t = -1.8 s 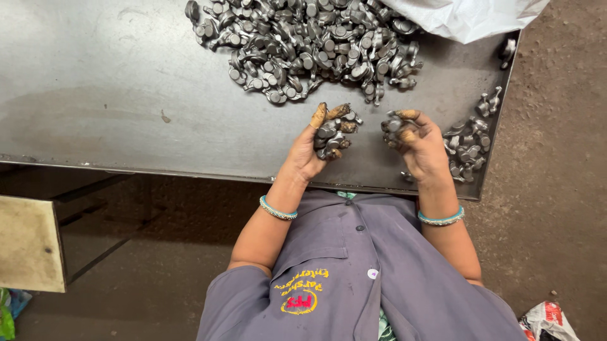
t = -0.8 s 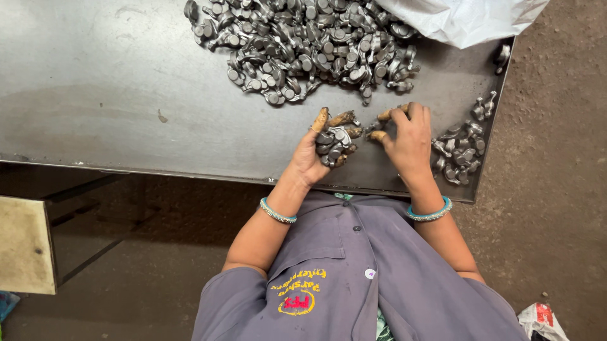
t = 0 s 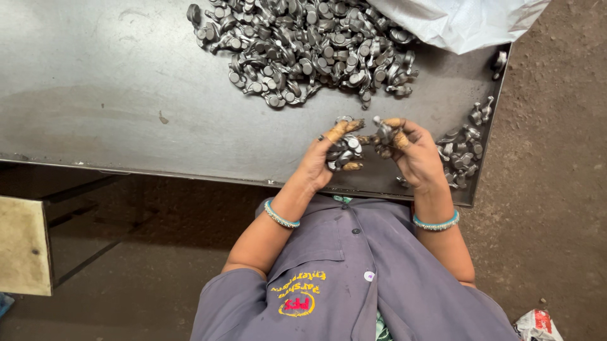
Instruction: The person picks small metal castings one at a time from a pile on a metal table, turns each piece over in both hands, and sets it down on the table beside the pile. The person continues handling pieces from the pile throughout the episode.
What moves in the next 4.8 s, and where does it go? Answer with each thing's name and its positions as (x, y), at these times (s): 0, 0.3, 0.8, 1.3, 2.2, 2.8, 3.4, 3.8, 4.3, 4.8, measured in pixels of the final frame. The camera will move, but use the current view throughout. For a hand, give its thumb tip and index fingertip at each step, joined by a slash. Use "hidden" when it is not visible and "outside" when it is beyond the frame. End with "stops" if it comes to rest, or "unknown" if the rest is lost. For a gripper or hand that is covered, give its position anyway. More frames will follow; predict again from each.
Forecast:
first handful of metal castings: (343, 152) (365, 150) outside hidden hidden hidden hidden hidden hidden hidden
second handful of metal castings: hidden hidden hidden hidden (359, 154) (324, 141) (352, 158) (347, 149) (351, 152) (329, 138)
small metal casting: hidden hidden hidden hidden (407, 109) (407, 109) (407, 109) (408, 114) (395, 132) hidden
small metal casting: hidden hidden hidden hidden hidden (383, 137) (380, 144) (372, 162) stops
left hand: (339, 126)/(358, 124) (368, 121)/(383, 117) outside (351, 99)/(362, 68) (356, 132)/(369, 129) (342, 146)/(328, 127) (354, 131)/(368, 138) (350, 128)/(359, 124) (356, 130)/(365, 130) (325, 113)/(339, 120)
right hand: (393, 133)/(385, 124) (381, 133)/(392, 118) (400, 88)/(405, 55) (383, 116)/(392, 102) (381, 142)/(385, 126) (381, 145)/(391, 125) (385, 141)/(385, 133) (401, 120)/(409, 104) (403, 136)/(408, 118) (368, 169)/(376, 147)

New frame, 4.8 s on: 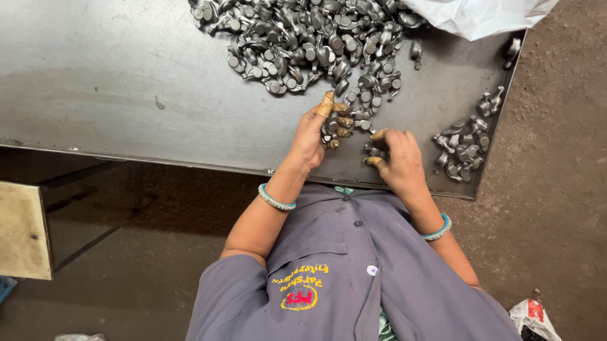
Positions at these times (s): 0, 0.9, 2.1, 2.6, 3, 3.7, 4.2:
second handful of metal castings: (331, 128) (335, 130) (351, 140) (319, 121) (305, 107) (320, 131) (332, 140)
small metal casting: (375, 151) (372, 135) (391, 136) (480, 161) (529, 187) hidden hidden
left hand: (327, 101)/(341, 108) (350, 119)/(352, 102) (361, 129)/(368, 123) (342, 124)/(330, 116) (317, 113)/(311, 103) (342, 122)/(338, 123) (353, 138)/(352, 140)
right hand: (370, 160)/(378, 138) (376, 143)/(375, 132) (398, 140)/(401, 126) (480, 148)/(485, 148) (545, 173)/(555, 183) (430, 128)/(431, 120) (377, 132)/(373, 116)

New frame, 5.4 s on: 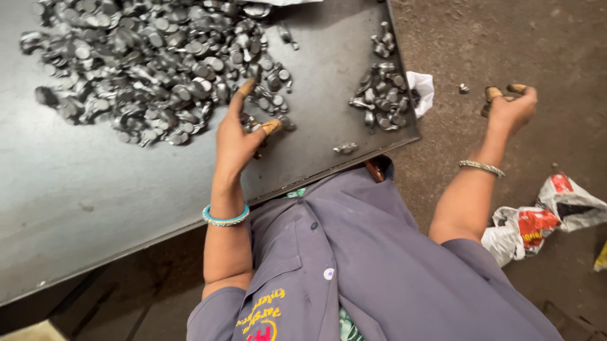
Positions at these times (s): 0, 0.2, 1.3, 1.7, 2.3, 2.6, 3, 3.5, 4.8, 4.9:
second handful of metal castings: (251, 128) (267, 132) (292, 143) (287, 151) (299, 148) (288, 148) (266, 151) (303, 140) (288, 140) (288, 139)
small metal casting: hidden hidden hidden (305, 100) (314, 126) hidden hidden hidden hidden hidden
small metal casting: hidden hidden hidden hidden (291, 75) (292, 75) (315, 92) (311, 110) hidden hidden
small metal casting: hidden hidden hidden hidden hidden hidden (300, 76) (300, 76) (328, 94) (330, 92)
left hand: (269, 127)/(250, 85) (287, 131)/(264, 97) (286, 120)/(301, 115) (283, 130)/(295, 120) (284, 122)/(305, 118) (274, 125)/(296, 118) (250, 131)/(271, 121) (280, 120)/(308, 112) (269, 121)/(290, 111) (269, 120)/(290, 111)
right hand: (488, 78)/(509, 74) (447, 63)/(458, 54) (332, 96)/(324, 95) (310, 103)/(298, 89) (322, 114)/(314, 106) (292, 92)/(291, 64) (313, 95)/(321, 75) (321, 104)/(318, 92) (346, 93)/(331, 86) (345, 89)/(333, 85)

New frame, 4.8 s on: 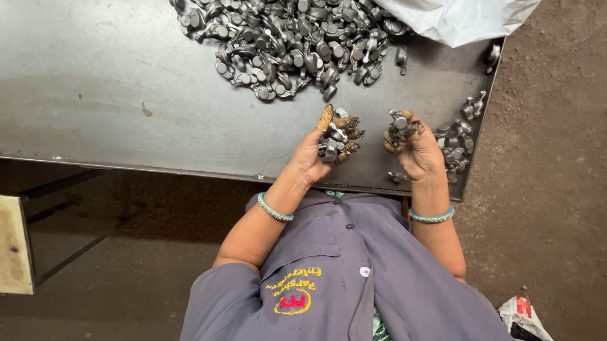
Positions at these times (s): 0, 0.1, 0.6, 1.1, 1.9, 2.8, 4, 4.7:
right hand: (416, 129)/(402, 118) (416, 126)/(403, 118) (401, 126)/(391, 115) (399, 129)/(395, 105) (405, 136)/(401, 121) (353, 128)/(336, 108) (414, 136)/(409, 123) (387, 137)/(386, 125)

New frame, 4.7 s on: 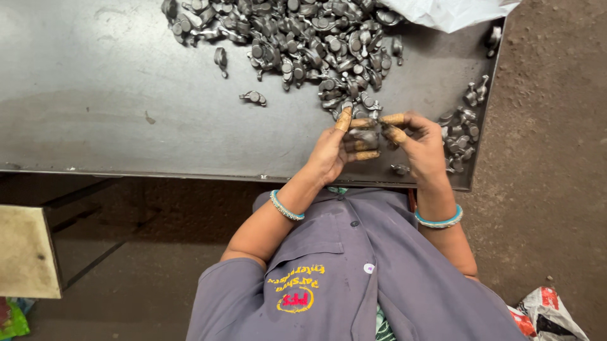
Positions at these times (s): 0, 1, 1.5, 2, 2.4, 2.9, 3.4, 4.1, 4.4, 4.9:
third handful of metal castings: (362, 138) (356, 147) (344, 141) (353, 143) (355, 150) (349, 151) (354, 163) (270, 108) (274, 107) (304, 101)
small metal casting: hidden hidden (372, 104) (380, 125) (378, 127) (372, 125) (375, 131) (526, 163) (536, 175) hidden
left hand: (345, 117)/(364, 127) (371, 133)/(372, 133) (345, 121)/(354, 122) (365, 127)/(366, 125) (361, 127)/(372, 127) (355, 127)/(368, 125) (363, 142)/(371, 143) (295, 102)/(288, 96) (291, 103)/(284, 99) (314, 95)/(307, 91)
right hand: (390, 130)/(387, 117) (395, 140)/(399, 124) (380, 114)/(380, 97) (396, 126)/(397, 118) (398, 118)/(395, 120) (392, 117)/(388, 117) (388, 120)/(382, 119) (541, 152)/(547, 157) (547, 162)/(553, 168) (479, 112)/(494, 107)

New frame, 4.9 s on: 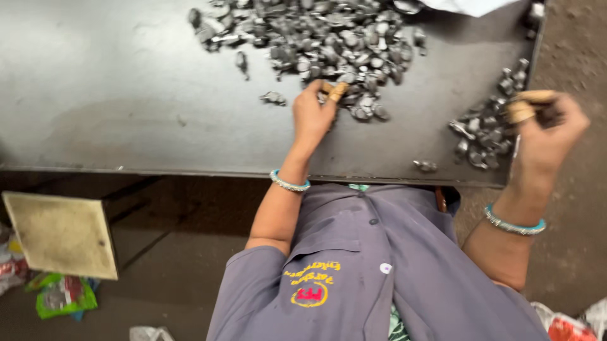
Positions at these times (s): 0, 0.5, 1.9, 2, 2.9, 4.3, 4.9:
third handful of metal castings: (324, 98) (346, 137) (333, 132) (335, 133) (337, 135) (351, 134) (351, 138)
small metal casting: (380, 113) (368, 119) (421, 110) (423, 112) hidden hidden hidden
small metal casting: hidden hidden hidden hidden hidden (402, 112) (420, 119)
left hand: (334, 91)/(327, 87) (357, 117)/(360, 119) (351, 128)/(345, 100) (351, 129)/(347, 101) (340, 116)/(346, 100) (342, 109)/(366, 109) (342, 111)/(365, 113)
right hand: (516, 102)/(534, 96) (388, 124)/(387, 107) (437, 107)/(420, 101) (439, 107)/(420, 102) (395, 93)/(399, 77) (405, 123)/(409, 102) (430, 117)/(427, 101)

